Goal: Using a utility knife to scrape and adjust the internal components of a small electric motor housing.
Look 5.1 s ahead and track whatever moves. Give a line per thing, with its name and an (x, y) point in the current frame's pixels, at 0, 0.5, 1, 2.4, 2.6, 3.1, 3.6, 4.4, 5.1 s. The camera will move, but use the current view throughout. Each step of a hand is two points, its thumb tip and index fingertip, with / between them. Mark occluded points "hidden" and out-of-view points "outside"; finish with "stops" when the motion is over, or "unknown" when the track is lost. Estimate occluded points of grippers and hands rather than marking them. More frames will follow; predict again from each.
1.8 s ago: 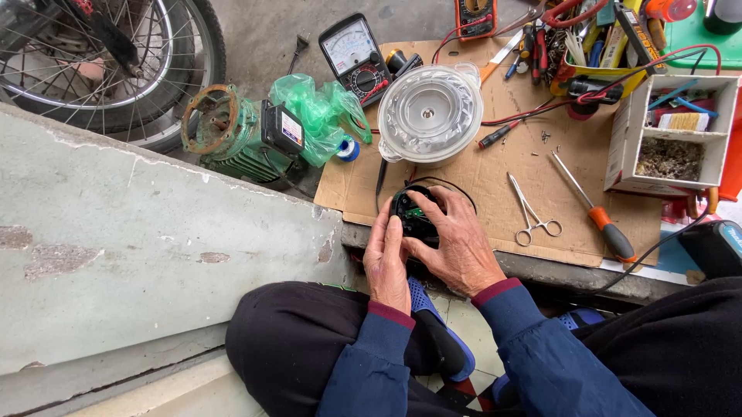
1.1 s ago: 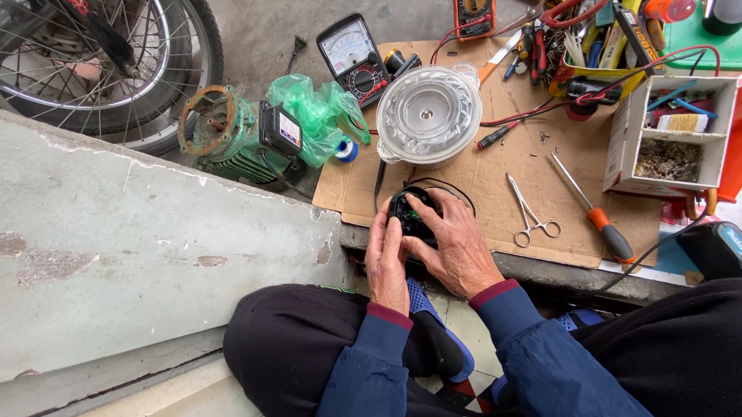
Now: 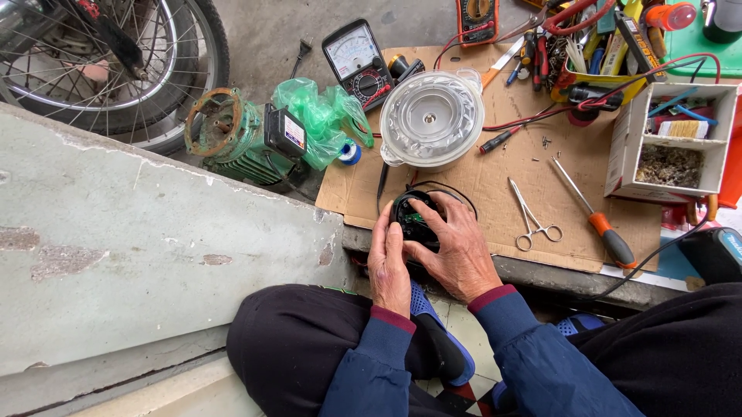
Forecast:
right hand: (404, 244)/(411, 199) (404, 244)/(411, 200) (409, 225)/(418, 188) (408, 220)/(409, 195) (405, 219)/(410, 195) (405, 219)/(416, 216) (407, 218)/(418, 217) (425, 222)/(427, 190) (417, 229)/(422, 187)

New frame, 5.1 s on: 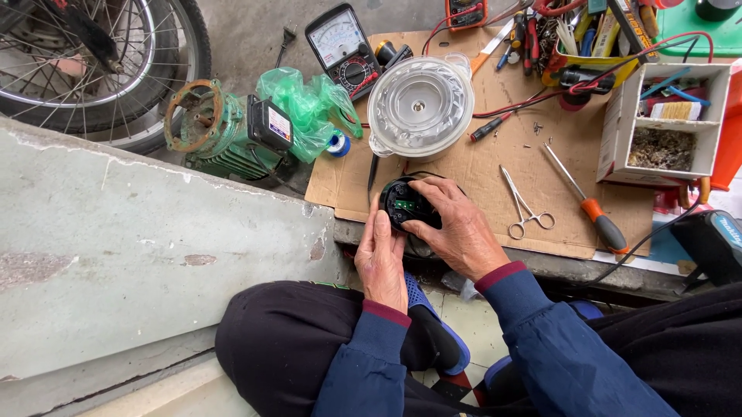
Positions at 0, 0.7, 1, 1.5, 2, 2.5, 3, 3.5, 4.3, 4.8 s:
right hand: (406, 224)/(410, 181) (413, 211)/(412, 185) (418, 207)/(408, 189) (413, 224)/(412, 191) (412, 214)/(404, 190) (413, 216)/(404, 192) (408, 218)/(407, 189) (400, 216)/(412, 197) (400, 215)/(413, 202) (398, 215)/(405, 193)

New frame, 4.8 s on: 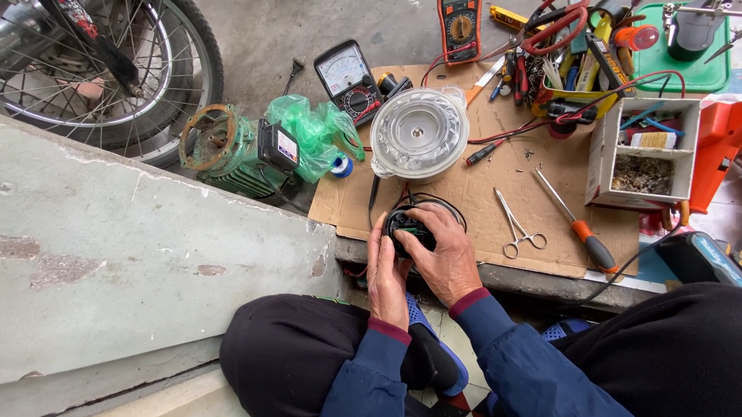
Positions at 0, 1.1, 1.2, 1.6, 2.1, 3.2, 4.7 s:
steel forceps: (516, 226) (516, 226) (516, 226) (516, 226) (516, 226) (512, 213) (423, 252)
left hand: (387, 237)/(384, 212) (395, 232)/(394, 209) (394, 232)/(393, 209) (394, 234)/(392, 210) (393, 235)/(391, 212) (403, 227)/(399, 214) (401, 234)/(393, 215)
right hand: (398, 233)/(405, 212) (405, 235)/(407, 212) (405, 236)/(407, 214) (406, 235)/(407, 215) (407, 235)/(409, 214) (491, 210)/(514, 204) (420, 252)/(413, 231)

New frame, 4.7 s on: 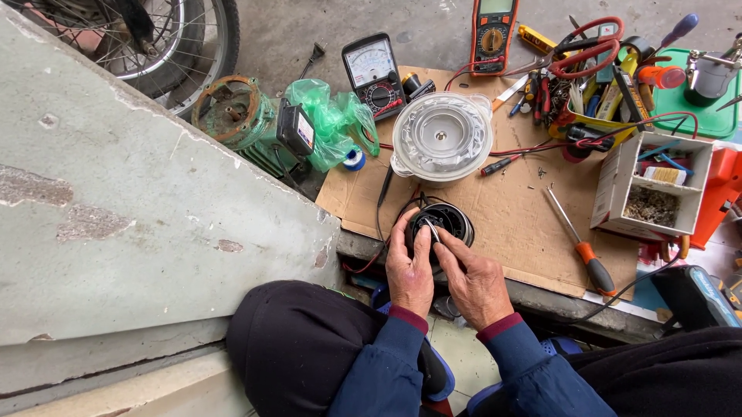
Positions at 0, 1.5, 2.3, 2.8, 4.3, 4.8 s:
round black motor housing: (437, 231) (441, 233) (451, 228) (460, 231) (469, 219) (457, 223)
steel forceps: (446, 250) (484, 237) (489, 243) (496, 243) (503, 234) (514, 223)
left hand: (425, 230)/(417, 211) (459, 246)/(437, 218) (469, 243)/(447, 232) (464, 261)/(463, 205) (488, 243)/(460, 205) (482, 250)/(459, 198)
right hand: (441, 250)/(436, 229) (474, 229)/(470, 224) (468, 238)/(474, 223) (489, 235)/(486, 221) (483, 226)/(487, 222) (512, 212)/(505, 218)

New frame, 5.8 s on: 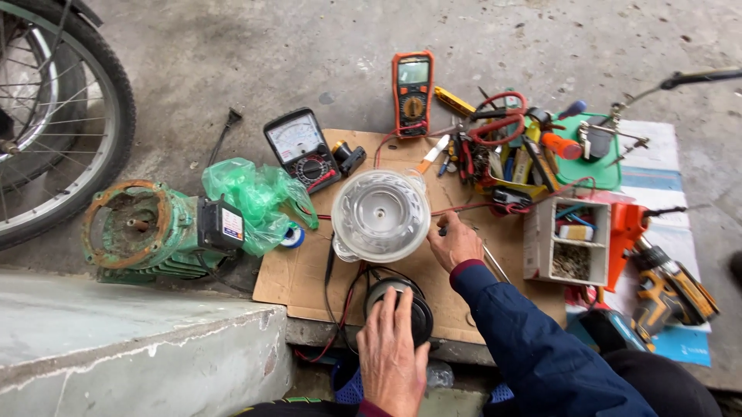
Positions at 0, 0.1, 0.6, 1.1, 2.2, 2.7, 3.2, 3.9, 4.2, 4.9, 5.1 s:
orange-handled knife: (431, 155) (431, 155) (431, 155) (431, 155) (431, 155) (431, 166) (436, 180) (480, 334) (472, 363) (466, 362) (468, 357)
small black and red screwdriver: (443, 229) (450, 234) (501, 277) (518, 277) hidden hidden hidden (517, 270) stops
left hand: (426, 350)/(406, 291) (424, 344)/(407, 287) (423, 333)/(403, 282) (416, 329)/(399, 281) unknown
right hand: (431, 227)/(443, 228) (438, 238)/(447, 231) (497, 292)/(504, 278) (529, 293)/(548, 280) (443, 197)/(434, 185) (423, 188)/(429, 193) (427, 196)/(442, 205) (500, 357)/(489, 340) (481, 376)/(473, 343) (474, 369)/(471, 343) (480, 364)/(469, 346)

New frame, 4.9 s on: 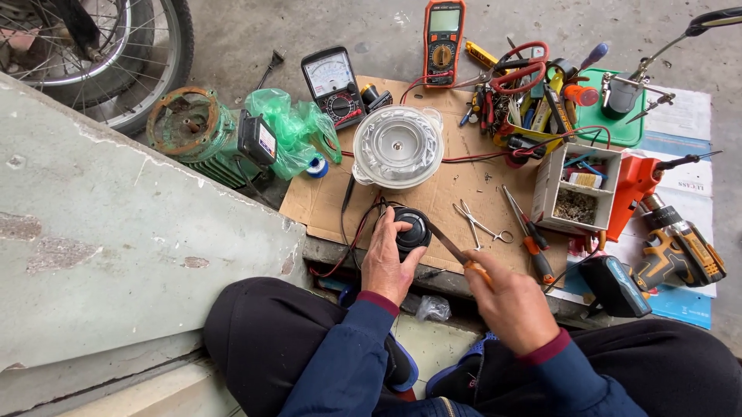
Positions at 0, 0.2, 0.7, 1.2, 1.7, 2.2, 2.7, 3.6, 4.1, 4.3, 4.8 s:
orange-handled knife: (461, 257) (463, 258) (461, 259) (457, 270) (454, 288) (444, 286) (444, 278) (455, 284) (455, 264) (457, 259) (458, 273)
left hand: (421, 253)/(407, 231) (419, 252)/(395, 215) (422, 251)/(406, 230) (421, 252)/(406, 232) (413, 263)/(404, 235) (411, 263)/(401, 231) (416, 263)/(403, 232) (408, 264)/(402, 232) (411, 262)/(406, 231) stops
right hand: (470, 275)/(471, 257) (476, 274)/(469, 265) (479, 267)/(469, 255) (476, 272)/(463, 262) (474, 299)/(462, 296) (463, 291)/(470, 310) (459, 279)/(458, 280) (472, 293)/(475, 277) (477, 269)/(484, 262) (477, 263)/(485, 255) (478, 280)/(478, 263)

